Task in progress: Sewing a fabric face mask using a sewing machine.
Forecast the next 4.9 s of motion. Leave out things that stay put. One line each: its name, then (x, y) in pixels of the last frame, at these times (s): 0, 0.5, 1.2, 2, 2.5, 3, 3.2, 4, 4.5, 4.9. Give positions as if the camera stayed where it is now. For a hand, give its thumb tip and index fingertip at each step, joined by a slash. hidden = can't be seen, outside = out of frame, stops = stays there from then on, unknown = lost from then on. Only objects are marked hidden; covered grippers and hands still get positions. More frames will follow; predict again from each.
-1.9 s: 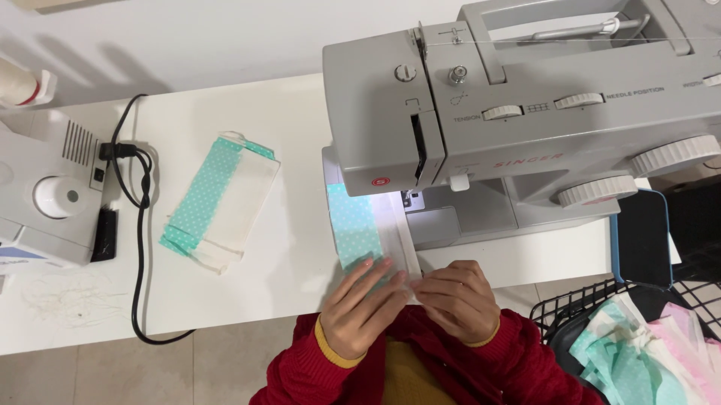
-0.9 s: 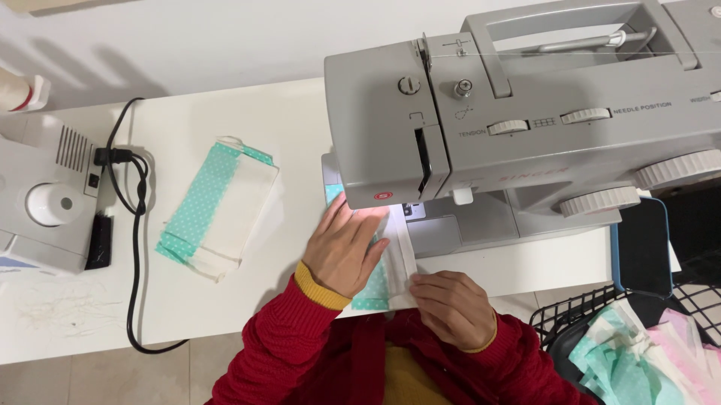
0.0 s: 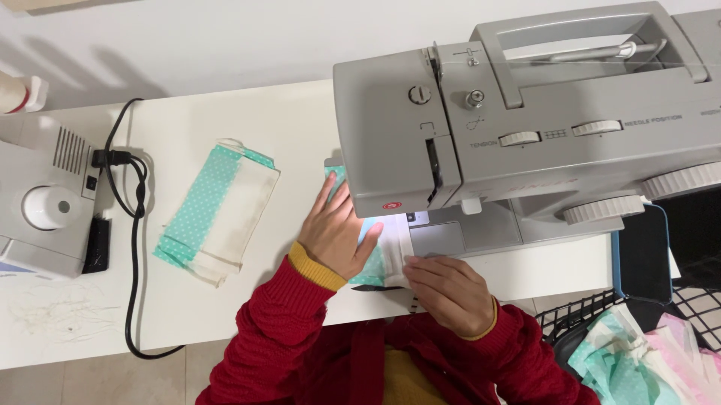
teal and white fabric mask piece: (377, 236) (376, 232) (366, 226) (346, 210) (341, 197) (336, 183) (335, 180) (331, 174) stops
left hand: (379, 225)/(365, 198) (369, 214)/(369, 178) (359, 195)/(360, 151) (376, 275)/(387, 243) (382, 267)/(388, 231) (379, 253)/(387, 217) (380, 246)/(384, 215) (380, 235)/(374, 218) (383, 227)/(373, 225) (383, 232)/(372, 226)
right hand: (415, 286)/(415, 280) (414, 273)/(412, 264) (407, 258)/(402, 246) (412, 258)/(404, 241) (413, 244)/(404, 226) (418, 237)/(404, 216) (423, 235)/(409, 216) (444, 229)/(428, 214) (488, 214)/(466, 207) (476, 218)/(461, 210)

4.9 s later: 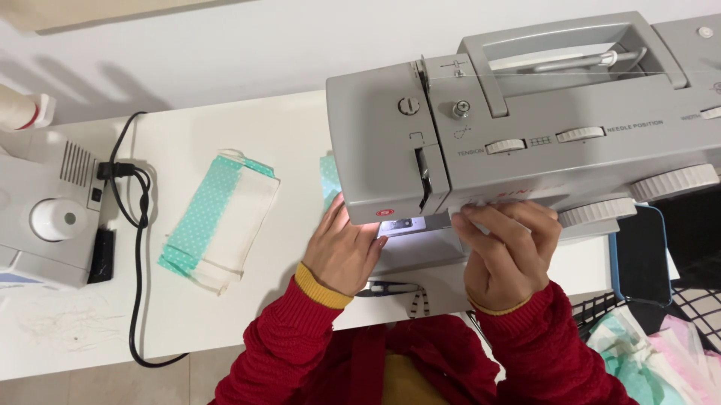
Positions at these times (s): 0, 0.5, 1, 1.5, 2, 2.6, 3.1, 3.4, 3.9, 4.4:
teal and white fabric mask piece: (330, 180) (332, 183) (333, 179) (329, 208) (363, 235) (324, 272) (306, 303) (303, 326) (380, 328) (392, 331)
black thread snips with cord: (390, 288) (390, 288) (390, 288) (390, 288) (374, 295) (400, 287) (327, 264) (347, 288) (439, 308) (427, 334)
left hand: (383, 238)/(372, 233) (380, 242)/(374, 225) (373, 238)/(357, 231) (377, 273)/(375, 233) (348, 203)/(320, 179) (316, 240)/(300, 250) (302, 275)/(286, 290) (311, 299)/(302, 301) (333, 319)/(328, 317) (333, 316)/(334, 308)
right hand: (474, 224)/(459, 217) (481, 225)/(461, 217) (473, 214)/(462, 206) (448, 161)/(440, 155) (388, 320)/(379, 303) (400, 288)/(395, 279) (336, 262)/(358, 263) (346, 271)/(358, 258) (424, 297)/(442, 296) (427, 318)/(441, 312)

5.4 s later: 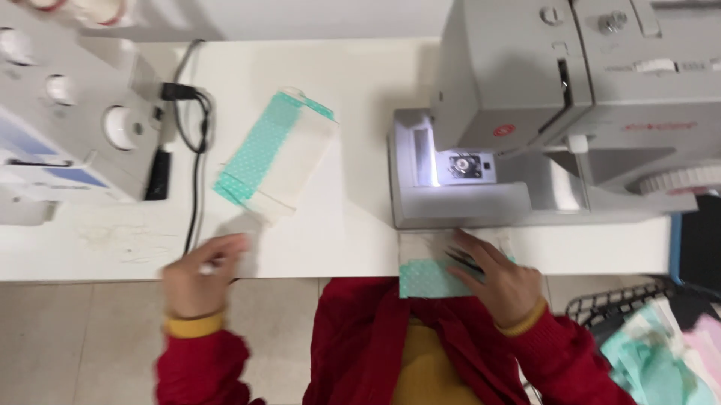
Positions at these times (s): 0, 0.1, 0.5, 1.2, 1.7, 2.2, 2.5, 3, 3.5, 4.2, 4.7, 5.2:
teal and white fabric mask piece: (442, 264) (450, 272) (592, 328) hidden hidden hidden hidden hidden hidden hidden hidden hidden
teal and white fabric mask piece: (276, 155) (276, 155) (276, 155) (283, 148) (332, 194) (341, 207) (371, 231) (410, 255) (412, 259) (442, 273) (449, 257) (452, 255)
black thread snips with cord: (466, 262) (474, 271) (626, 325) (537, 265) (495, 249) (505, 245) stops
left hand: (237, 246)/(237, 236) (188, 244)/(188, 240) (229, 219)/(233, 209) (280, 191)/(281, 185) (346, 219)/(349, 207) (352, 162)/(347, 151) (381, 211)/(377, 203) (420, 233)/(412, 227) (436, 241)/(440, 229) (429, 178)/(431, 161) (431, 158)/(436, 140) (360, 145)/(371, 136)
right hand: (452, 266)/(461, 242) (463, 274)/(471, 246) (591, 316)/(593, 298) (558, 276)/(547, 259) (507, 262)/(502, 237) (478, 260)/(479, 239) (427, 240)/(433, 206) (437, 229)/(449, 220) (442, 239)/(453, 232) (476, 269)/(483, 255) (494, 252)/(503, 238) (490, 229)/(495, 221)

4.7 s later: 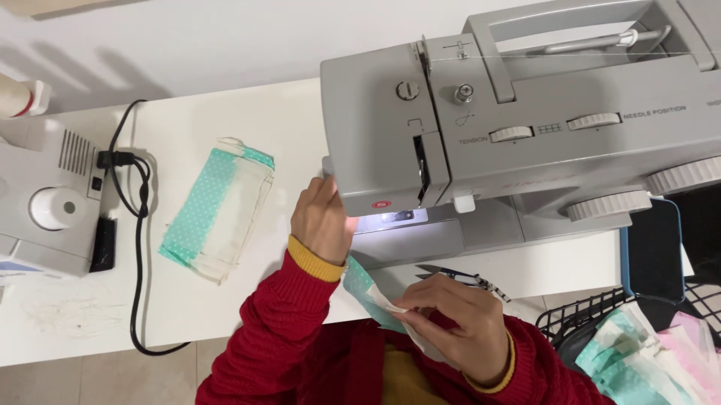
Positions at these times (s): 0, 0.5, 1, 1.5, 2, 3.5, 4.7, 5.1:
teal and white fabric mask piece: (383, 304) (390, 297) (377, 260) (379, 259) (377, 261) (367, 223) (363, 245) (362, 247)
left hand: (347, 209)/(348, 192) (279, 204)/(288, 194) (291, 227)/(290, 191) (390, 278)/(382, 228) (400, 284)/(400, 240) (393, 252)/(395, 210) (388, 293)/(392, 245) (389, 294)/(393, 245)
right hand: (401, 314)/(406, 299) (397, 287)/(402, 278) (405, 221)/(414, 214) (404, 221)/(415, 211) (412, 217)/(419, 210) (446, 174)/(444, 162) (409, 212)/(419, 198) (395, 217)/(395, 205)

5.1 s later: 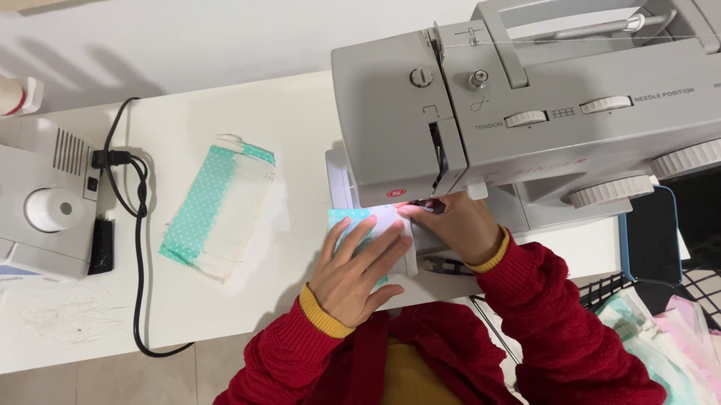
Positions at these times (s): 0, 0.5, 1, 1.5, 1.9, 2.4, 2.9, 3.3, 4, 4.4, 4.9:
teal and white fabric mask piece: (372, 242) (372, 243) (370, 236) (372, 223) (373, 221) (376, 240) (375, 267) stops
left hand: (399, 289)/(404, 239) (402, 290)/(405, 235) (402, 279)/(403, 224) (399, 254)/(403, 204) (401, 252)/(404, 201) (391, 301)/(392, 251) (406, 354)/(410, 324) (401, 321)/(409, 302) (420, 325)/(417, 302) (416, 324)/(405, 297) (410, 326)/(405, 304)
right hand: (404, 212)/(404, 200) (406, 212)/(409, 203) (442, 194)/(438, 182) (453, 153)/(450, 141) (448, 150)/(448, 134) (436, 281)/(442, 255) (419, 342)/(429, 303) (431, 336)/(432, 322) (432, 326)/(434, 308) (438, 327)/(445, 324) (425, 337)/(429, 333)

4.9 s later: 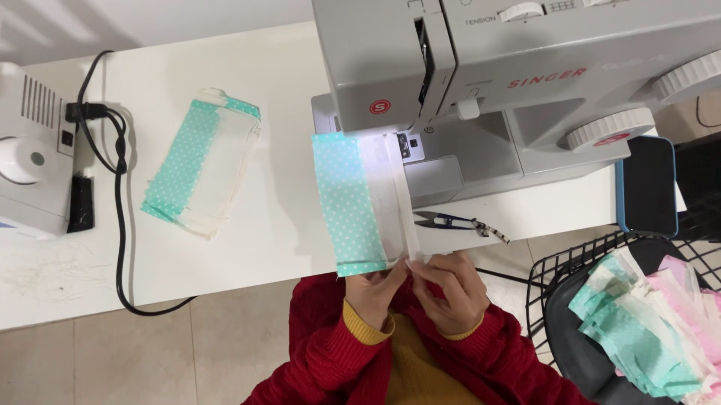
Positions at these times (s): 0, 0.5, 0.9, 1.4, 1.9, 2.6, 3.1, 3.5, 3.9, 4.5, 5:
teal and white fabric mask piece: (366, 204) (364, 205) (370, 203) (369, 189) (374, 187) (369, 177) (375, 181) (376, 178) (377, 181) (380, 193) (377, 184)
left hand: (403, 265)/(398, 244) (402, 257)/(393, 234) (375, 261)/(366, 235) (386, 227)/(389, 178) (406, 187)/(394, 135) (408, 248)/(413, 204) (421, 242)/(423, 230) (426, 236)/(427, 229) (428, 240)/(428, 234) (431, 250)/(429, 245) (424, 249)/(425, 234)
right hand: (417, 271)/(421, 262) (423, 265)/(427, 254) (432, 267)/(423, 255) (436, 263)/(430, 250) (426, 258)/(425, 248) (430, 257)/(425, 241) (459, 209)/(466, 194) (497, 122)/(472, 107) (487, 119)/(467, 112) (490, 126)/(469, 110) (426, 266)/(434, 245)

